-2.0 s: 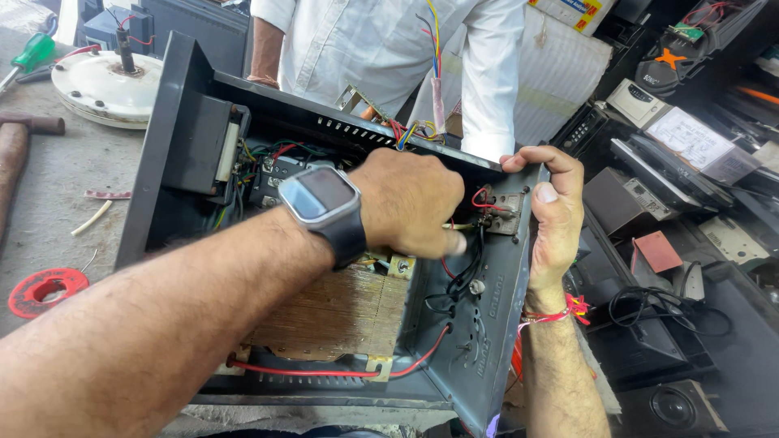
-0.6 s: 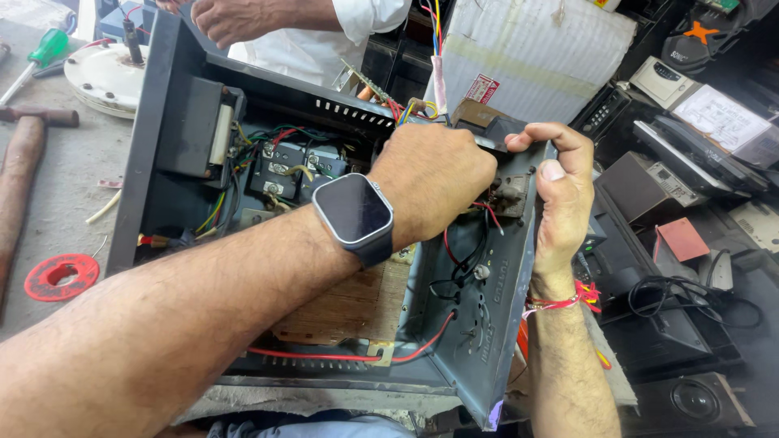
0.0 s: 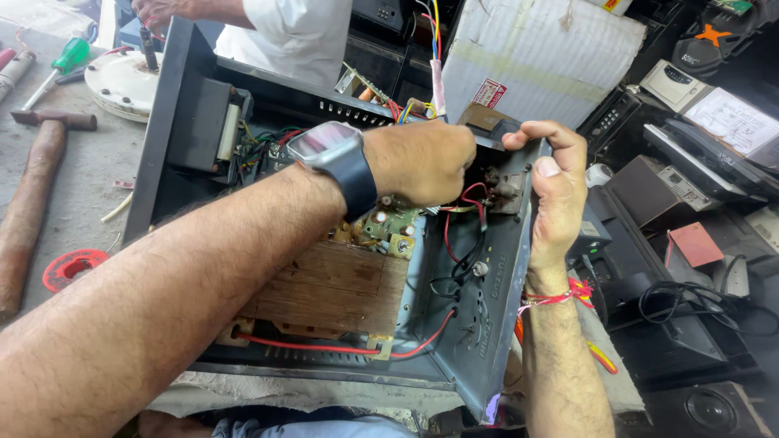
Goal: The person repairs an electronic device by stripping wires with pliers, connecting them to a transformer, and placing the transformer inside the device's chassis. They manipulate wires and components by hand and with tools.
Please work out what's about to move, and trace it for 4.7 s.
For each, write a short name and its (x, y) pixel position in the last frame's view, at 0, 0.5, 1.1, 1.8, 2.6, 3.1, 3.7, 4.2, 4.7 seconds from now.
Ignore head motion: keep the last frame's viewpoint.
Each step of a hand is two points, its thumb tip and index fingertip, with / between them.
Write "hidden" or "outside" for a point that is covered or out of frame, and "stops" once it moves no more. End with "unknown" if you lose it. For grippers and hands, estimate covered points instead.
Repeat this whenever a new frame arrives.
open grey metal device chassis: (341, 225) (337, 228) (333, 248) (330, 240) (327, 229) (313, 233) (317, 235) (332, 231) (317, 234)
left hand: (456, 186)/(443, 183) (449, 203)/(447, 190) (451, 189)/(451, 180) (461, 181)/(462, 173) (448, 197)/(441, 181) (456, 187)/(452, 180) (460, 174)/(452, 178) (432, 231)/(446, 225) (428, 256)/(428, 249)

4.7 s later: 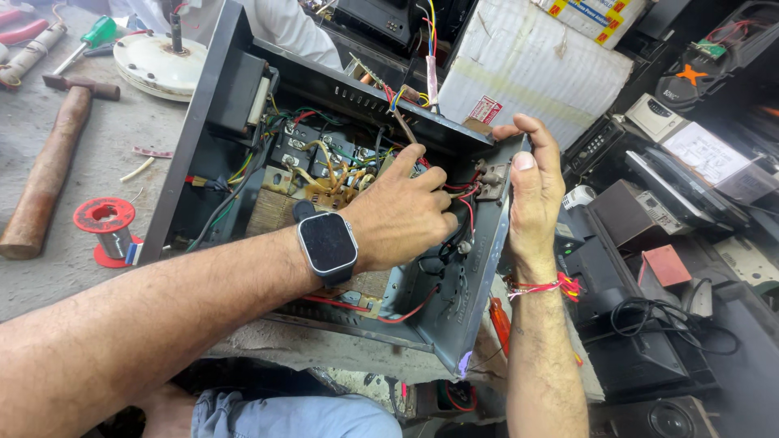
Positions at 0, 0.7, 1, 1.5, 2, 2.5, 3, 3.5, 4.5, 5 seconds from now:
red and yellow wire stripper pliers: (577, 359) (577, 359) (577, 359) (577, 359) (536, 336) (547, 357) (658, 314) (440, 159) (379, 154) (392, 152)
left hand: (427, 229)/(428, 224) (421, 222)/(439, 218) (427, 211)/(441, 214) (442, 223)/(455, 220) (456, 159)/(458, 150) (446, 155)/(459, 146) (444, 149)/(451, 139) (432, 140)/(438, 135) (439, 138)/(441, 141) (435, 137)/(434, 130)
right hand: (524, 157)/(519, 119) (516, 177)/(542, 140) (586, 213)/(599, 188) (552, 315)/(579, 304) (522, 359)/(562, 328) (541, 384)/(572, 347) (639, 338)/(646, 288) (478, 221)/(501, 144) (459, 215)/(478, 147) (460, 214)/(478, 151)

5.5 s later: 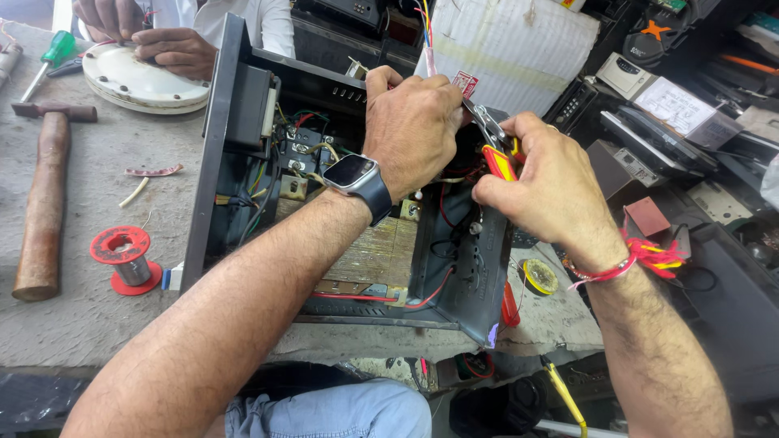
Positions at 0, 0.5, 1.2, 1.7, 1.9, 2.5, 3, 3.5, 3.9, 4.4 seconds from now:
red and yellow wire stripper pliers: (497, 140) (495, 140) (480, 155) (472, 151) (508, 140) (580, 149) (573, 150) (552, 149) (500, 177) (479, 159)
left hand: (457, 114)/(454, 117) (462, 114)/(462, 108) (462, 99)/(456, 96) (455, 85)/(452, 88) (456, 55)/(453, 59) (483, 293)/(472, 284) (456, 192)/(456, 190) (465, 155)/(470, 152) (461, 133)/(461, 118) (453, 136)/(452, 122)
right hand: (483, 187)/(504, 138) (485, 182)/(510, 134) (470, 197)/(498, 127) (468, 192)/(491, 131) (497, 180)/(530, 119) (541, 194)/(589, 137) (531, 197)/(575, 138) (513, 199)/(559, 138) (490, 221)/(529, 164) (478, 205)/(512, 153)

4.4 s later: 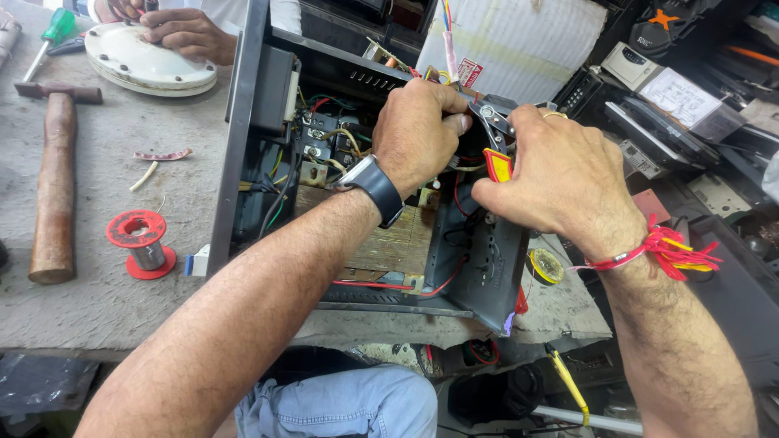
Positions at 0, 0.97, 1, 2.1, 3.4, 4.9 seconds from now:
red and yellow wire stripper pliers: (495, 144) (493, 143) (493, 144) (725, 144) (503, 190) (652, 168)
left hand: (467, 120)/(465, 105) (474, 114)/(469, 109) (474, 114)/(468, 109) (479, 128)/(482, 108) (477, 134)/(463, 134) (511, 322)/(519, 316)
right hand: (492, 190)/(527, 137) (492, 186)/(522, 143) (492, 186)/(522, 143) outside/(723, 125) (497, 231)/(526, 154) (583, 207)/(653, 154)

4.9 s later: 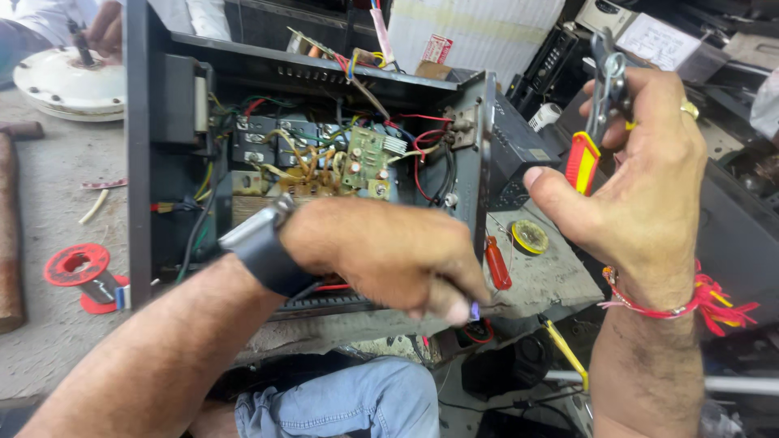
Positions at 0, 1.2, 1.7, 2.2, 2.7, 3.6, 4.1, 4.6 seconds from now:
red and yellow wire stripper pliers: (599, 116) (499, 161) (493, 160) (492, 161) (495, 160) (494, 155) (501, 172) (612, 202)
left hand: (462, 307)/(476, 298) (463, 118)/(471, 102) (462, 125)/(475, 111) (460, 125)/(472, 112) (466, 119)/(473, 108) (471, 107)/(460, 110) (489, 119)/(478, 121) (477, 119)/(471, 117)
right hand: (532, 170)/(599, 100) (482, 210)/(515, 131) (475, 209)/(504, 141) (480, 207)/(502, 143) (486, 206)/(499, 157) (471, 203)/(488, 158) (467, 210)/(486, 163) (565, 221)/(603, 190)

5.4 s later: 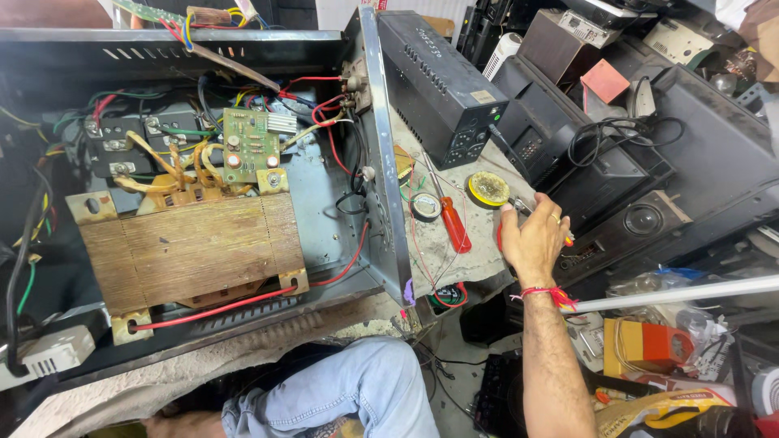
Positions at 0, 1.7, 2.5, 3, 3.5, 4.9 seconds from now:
open grey metal device chassis: (195, 189) hidden (144, 177) stops
small brass-coloured transformer: (403, 164) (403, 164) hidden hidden (417, 191) (346, 266)
thin red and black wire pair: (432, 255) (450, 129) (407, 185) (358, 164) (228, 206) (136, 332)
right hand: (506, 207)/(539, 191) (489, 135)/(472, 134) (553, 126)/(524, 112) (382, 170)/(401, 167) (399, 221)/(428, 182) (391, 280)/(394, 264)

